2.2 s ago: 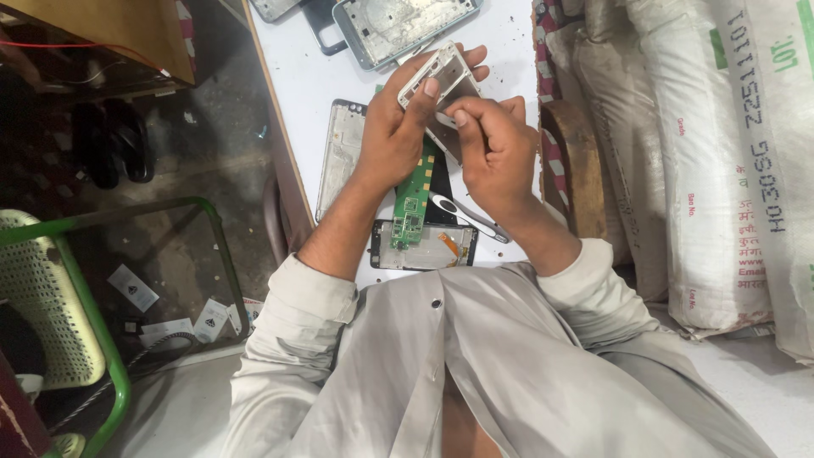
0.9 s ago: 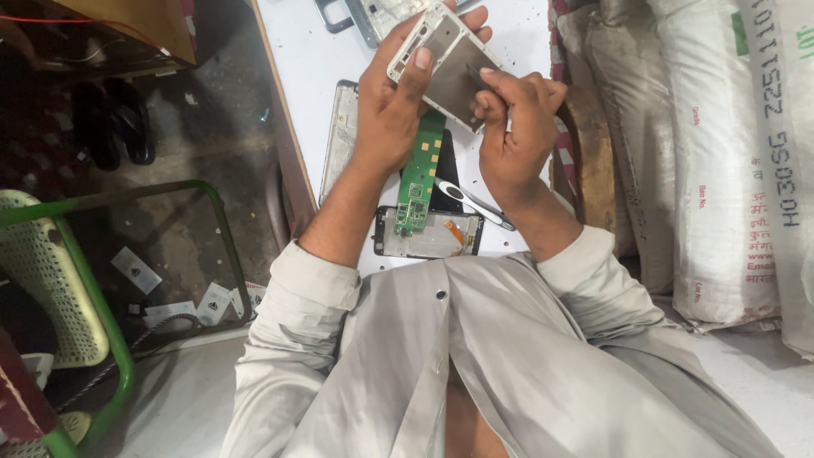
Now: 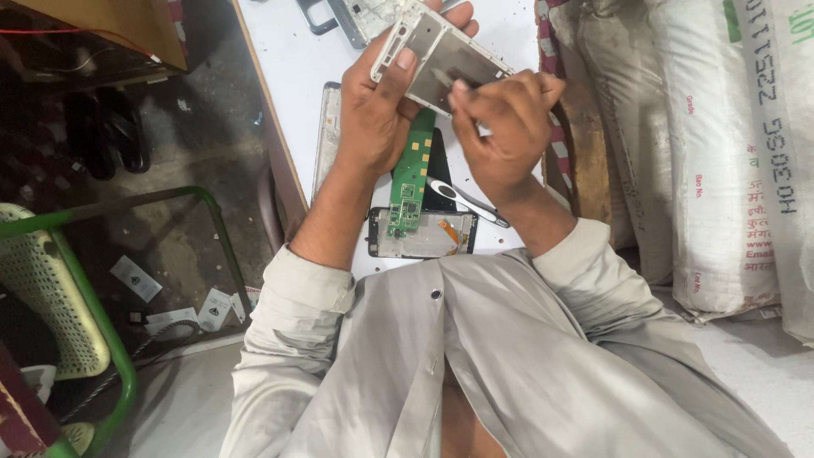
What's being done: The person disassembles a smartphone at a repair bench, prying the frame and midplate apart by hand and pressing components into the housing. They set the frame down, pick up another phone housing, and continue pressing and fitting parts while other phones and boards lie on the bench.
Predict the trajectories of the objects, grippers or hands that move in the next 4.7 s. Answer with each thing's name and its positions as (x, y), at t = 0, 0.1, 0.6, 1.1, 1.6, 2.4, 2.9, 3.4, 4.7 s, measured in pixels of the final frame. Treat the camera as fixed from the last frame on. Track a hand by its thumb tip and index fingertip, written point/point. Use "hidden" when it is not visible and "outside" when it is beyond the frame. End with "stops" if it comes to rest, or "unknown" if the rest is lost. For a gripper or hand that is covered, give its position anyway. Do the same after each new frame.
white phone frame with metal midplate: (448, 64) (443, 65) (446, 71) (489, 69) (498, 64) (512, 67) (514, 63) (511, 60) (548, 50)
small metal scalpel blade: (444, 79) (479, 65) (501, 59) (483, 73) (522, 47) (531, 50) (556, 40) (532, 40) (547, 45)
left hand: (406, 52)/(432, 10) (409, 55)/(431, 18) (400, 66)/(420, 29) (451, 73)/(464, 32) (464, 57)/(487, 17) (479, 54)/(500, 16) (482, 52)/(503, 17) (477, 52)/(501, 21) (517, 41)/(541, 10)
right hand: (462, 86)/(472, 97) (476, 79)/(484, 86) (497, 78)/(502, 79) (488, 91)/(495, 93) (517, 66)/(526, 72) (539, 70)/(547, 72) (570, 48)/(566, 45) (543, 57)/(544, 38) (562, 55)/(559, 42)

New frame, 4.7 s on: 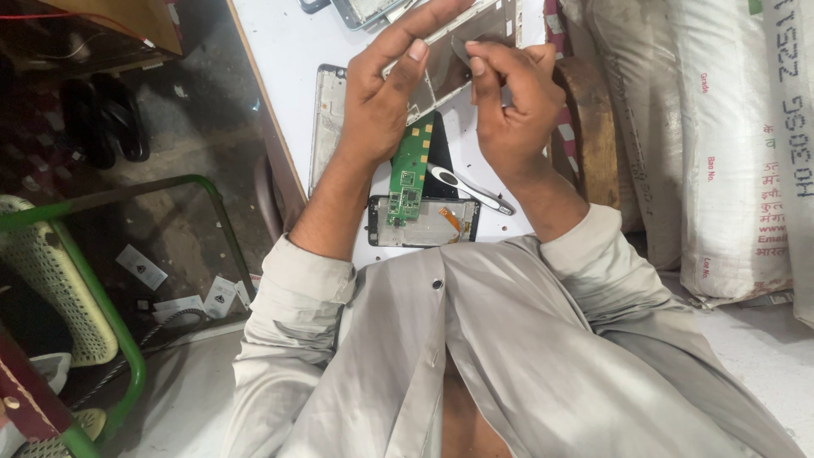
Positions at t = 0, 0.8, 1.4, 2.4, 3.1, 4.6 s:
white phone frame with metal midplate: (455, 55) (458, 55) (443, 63) (448, 84) (357, 140) (310, 190)
small metal scalpel blade: (459, 48) (456, 57) (453, 56) (516, 30) (566, 43) (470, 90)
left hand: (420, 49)/(447, 15) (425, 59)/(454, 14) (417, 69)/(441, 25) (437, 91)/(445, 44) (385, 187)/(392, 167) (357, 236)/(272, 194)
right hand: (474, 57)/(471, 45) (472, 68)/(472, 55) (472, 66)/(471, 52) (517, 56)/(519, 37) (564, 68)/(572, 33) (480, 111)/(479, 88)

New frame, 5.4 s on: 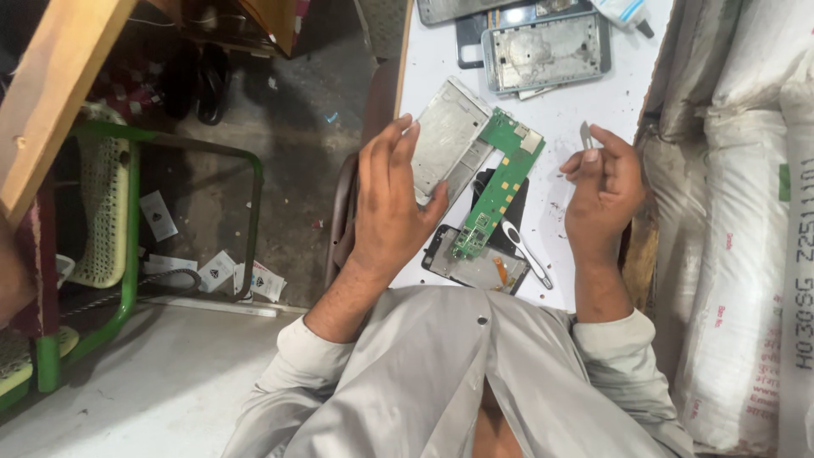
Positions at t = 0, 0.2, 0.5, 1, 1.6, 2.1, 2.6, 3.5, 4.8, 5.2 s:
white phone frame with metal midplate: (445, 137) (444, 137) (462, 137) (473, 140) (474, 132) (485, 120) (491, 143) (501, 123) (527, 104) (527, 104)
light blue phone housing with black front: (546, 53) (546, 53) (546, 53) (546, 53) (546, 53) (546, 53) (546, 53) (546, 53) (595, 79) (611, 145)
small metal scalpel blade: (586, 136) (588, 133) (599, 127) (605, 133) (619, 133) (629, 128) (642, 125) (643, 122) (708, 111) (734, 109)
left hand: (439, 185)/(413, 126) (442, 180)/(414, 123) (458, 183)/(430, 120) (469, 193)/(440, 132) (463, 181)/(432, 123) (467, 175)/(435, 116) (484, 197)/(443, 129) (503, 164)/(454, 90) (561, 127)/(587, 2) (588, 181)/(643, 71)
right hand: (589, 150)/(592, 133) (591, 145)/(592, 127) (601, 142)/(603, 123) (608, 149)/(609, 130) (623, 149)/(623, 128) (635, 144)/(635, 123) (646, 141)/(646, 120) (648, 136)/(646, 115) (710, 132)/(717, 104) (730, 135)/(739, 113)

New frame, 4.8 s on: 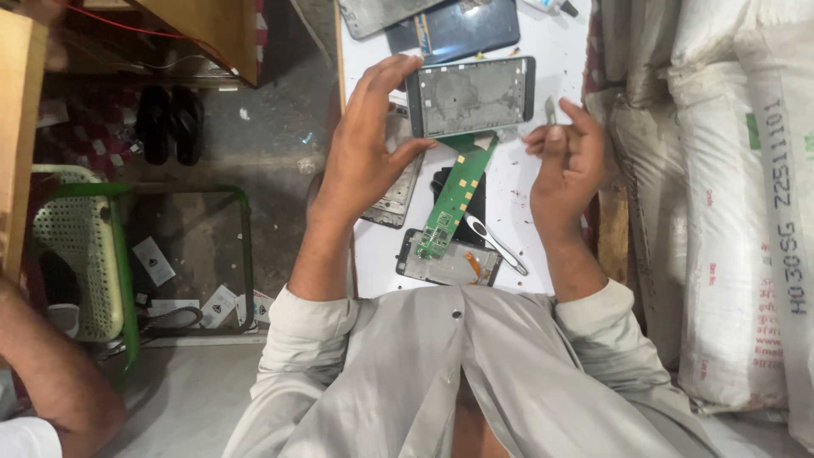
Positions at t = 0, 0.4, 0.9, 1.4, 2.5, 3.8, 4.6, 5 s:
light blue phone housing with black front: (471, 97) (508, 144) (519, 152) (501, 121) (505, 113) (515, 108) (518, 102) (522, 100)
small metal scalpel blade: (551, 112) (573, 106) (579, 112) (572, 112) (552, 110) (534, 111) stops
left hand: (434, 145)/(412, 59) (460, 184)/(464, 102) (491, 145)/(513, 87) (424, 107)/(479, 92) (431, 96)/(486, 89) (443, 95)/(484, 76) (444, 88)/(487, 75) (444, 88)/(487, 69)
right hand: (553, 129)/(558, 105) (573, 128)/(580, 108) (583, 133)/(585, 114) (578, 133)/(579, 123) (556, 122)/(556, 113) (543, 121)/(541, 116) (543, 120)/(541, 115) (548, 118)/(549, 111)

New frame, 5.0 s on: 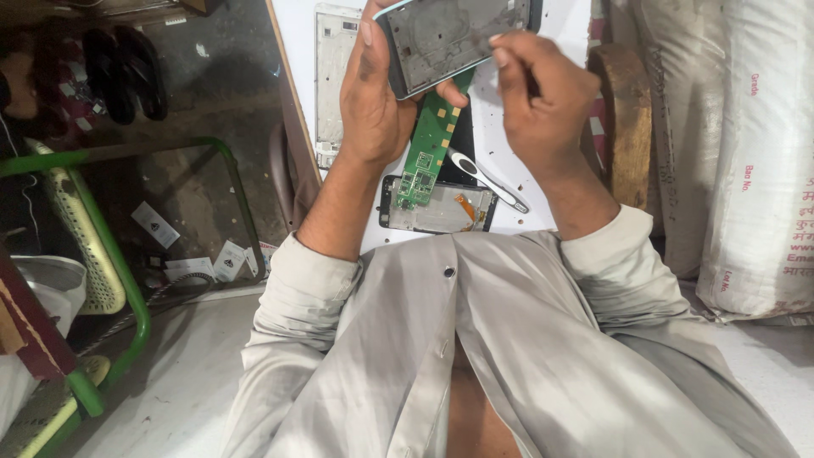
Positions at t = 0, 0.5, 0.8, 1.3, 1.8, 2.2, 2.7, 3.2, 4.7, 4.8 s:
light blue phone housing with black front: (458, 37) (462, 31) (471, 25) (473, 21) (478, 7) (482, 0) outside outside (460, 17) (460, 20)
small metal scalpel blade: (483, 45) (491, 41) (489, 45) (493, 40) (501, 33) (507, 20) (487, 32) (483, 33) (457, 34) (451, 39)
left hand: (360, 35)/outside (365, 31)/(428, 8) (424, 43)/(431, 0) (420, 36)/(427, 14) (421, 31)/(430, 13) (423, 30)/(433, 3) (359, 33)/outside (355, 31)/(434, 11) (376, 19)/outside (381, 14)/outside
right hand: (498, 50)/(499, 41) (502, 48)/(502, 40) (507, 47)/(507, 36) (510, 43)/(510, 32) (513, 36)/(515, 26) (518, 31)/(515, 20) (510, 37)/(509, 25) (509, 38)/(511, 25) (471, 49)/(480, 33) (472, 48)/(479, 35)

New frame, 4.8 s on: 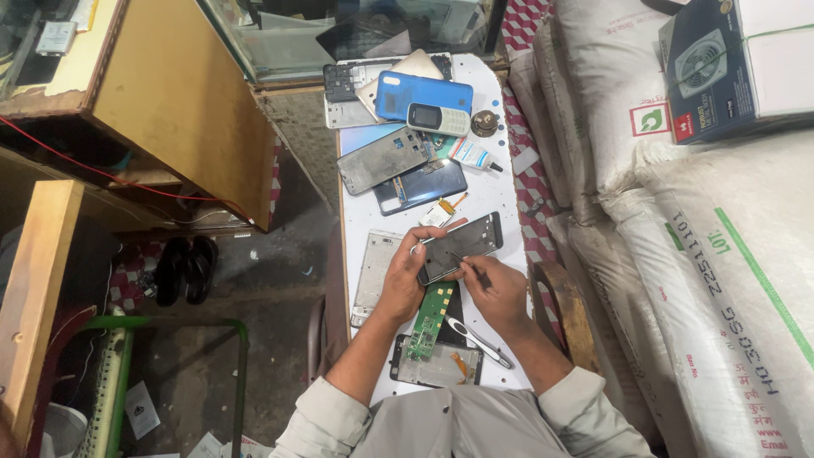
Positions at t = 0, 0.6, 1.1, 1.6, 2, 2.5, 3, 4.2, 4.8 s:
small metal scalpel blade: (453, 257) (460, 258) (453, 261) (456, 257) (451, 260) (460, 251) (465, 250) (473, 246) (472, 246)

